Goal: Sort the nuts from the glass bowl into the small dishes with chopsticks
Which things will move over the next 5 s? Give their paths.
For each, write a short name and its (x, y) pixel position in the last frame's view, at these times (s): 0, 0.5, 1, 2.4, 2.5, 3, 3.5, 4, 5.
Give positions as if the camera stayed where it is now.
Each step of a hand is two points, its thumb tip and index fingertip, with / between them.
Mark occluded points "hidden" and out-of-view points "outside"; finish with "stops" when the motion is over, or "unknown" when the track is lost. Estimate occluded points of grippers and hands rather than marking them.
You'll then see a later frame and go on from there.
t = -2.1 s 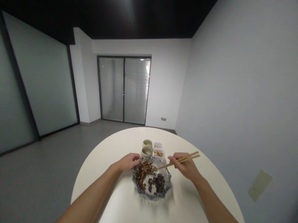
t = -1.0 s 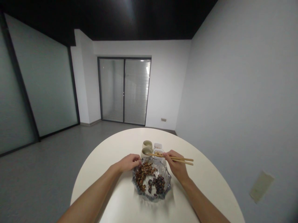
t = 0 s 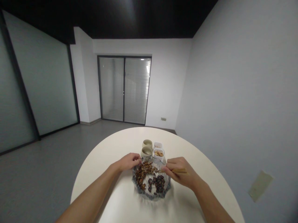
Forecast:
pair of wooden chopsticks: (171, 171) (172, 167) (173, 162) (173, 163) (173, 163) (172, 163) (174, 163) (176, 150) (177, 151)
right hand: (162, 167)/(167, 177) (163, 163)/(168, 173) (164, 161)/(165, 165) (163, 162)/(167, 167) (163, 162)/(166, 168) (162, 163)/(166, 168) (165, 162)/(169, 168) (167, 146)/(169, 153) (168, 146)/(168, 152)

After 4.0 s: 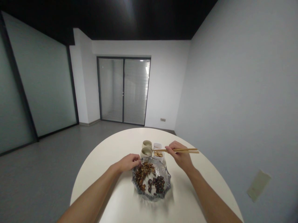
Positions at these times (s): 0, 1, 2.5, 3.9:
pair of wooden chopsticks: (176, 151) (176, 151) (167, 163) (167, 163)
right hand: (166, 146)/(168, 153) (167, 146)/(168, 152) (161, 158)/(165, 167) (161, 160)/(164, 168)

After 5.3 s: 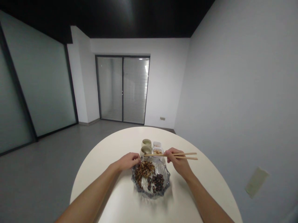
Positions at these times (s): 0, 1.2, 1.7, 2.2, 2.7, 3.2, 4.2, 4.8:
right hand: (165, 151)/(165, 159) (168, 149)/(166, 158) (166, 150)/(164, 159) (170, 148)/(166, 155) (166, 150)/(163, 158) (166, 150)/(165, 158) (162, 157)/(163, 164) (166, 151)/(163, 156)

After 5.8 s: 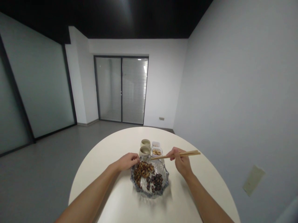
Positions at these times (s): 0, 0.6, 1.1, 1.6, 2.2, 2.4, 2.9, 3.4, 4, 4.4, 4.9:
pair of wooden chopsticks: (175, 155) (169, 161) (167, 163) (168, 163) (167, 163) (167, 163) (167, 163) (167, 162) (172, 158) (177, 155) (169, 136)
right hand: (174, 148)/(167, 156) (168, 151)/(164, 161) (166, 153)/(164, 164) (165, 153)/(165, 163) (163, 155)/(165, 165) (164, 154)/(165, 165) (162, 156)/(165, 164) (161, 158)/(161, 156) (165, 155)/(163, 153) (169, 151)/(167, 149) (162, 132)/(161, 132)

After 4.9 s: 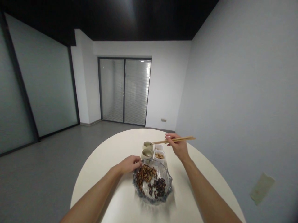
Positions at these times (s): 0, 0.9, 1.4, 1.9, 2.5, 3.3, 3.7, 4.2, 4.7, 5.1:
pair of wooden chopsticks: (173, 141) (172, 156) (169, 164) (175, 159) (174, 161) (174, 160) (179, 155) (167, 135) (166, 138) (176, 152)
right hand: (166, 136)/(165, 135) (164, 153)/(166, 157) (167, 165)/(167, 163) (171, 158)/(170, 159) (169, 159)/(171, 160) (169, 158)/(171, 159) (172, 153)/(174, 153) (161, 134)/(162, 135) (160, 137)/(161, 138) (168, 150)/(167, 152)

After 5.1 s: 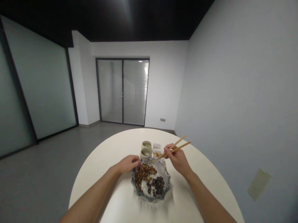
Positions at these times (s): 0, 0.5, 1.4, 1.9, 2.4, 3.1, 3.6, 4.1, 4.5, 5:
pair of wooden chopsticks: (172, 149) (170, 159) (166, 164) (167, 163) (164, 165) (172, 159) (169, 158) (166, 162) stops
right hand: (165, 147)/(164, 150) (163, 157)/(166, 162) (160, 160)/(163, 167) (160, 160)/(163, 165) (159, 162)/(162, 168) (163, 154)/(162, 159) (160, 155)/(159, 158) (161, 158)/(163, 165) (158, 162)/(160, 168) (158, 161)/(161, 167)

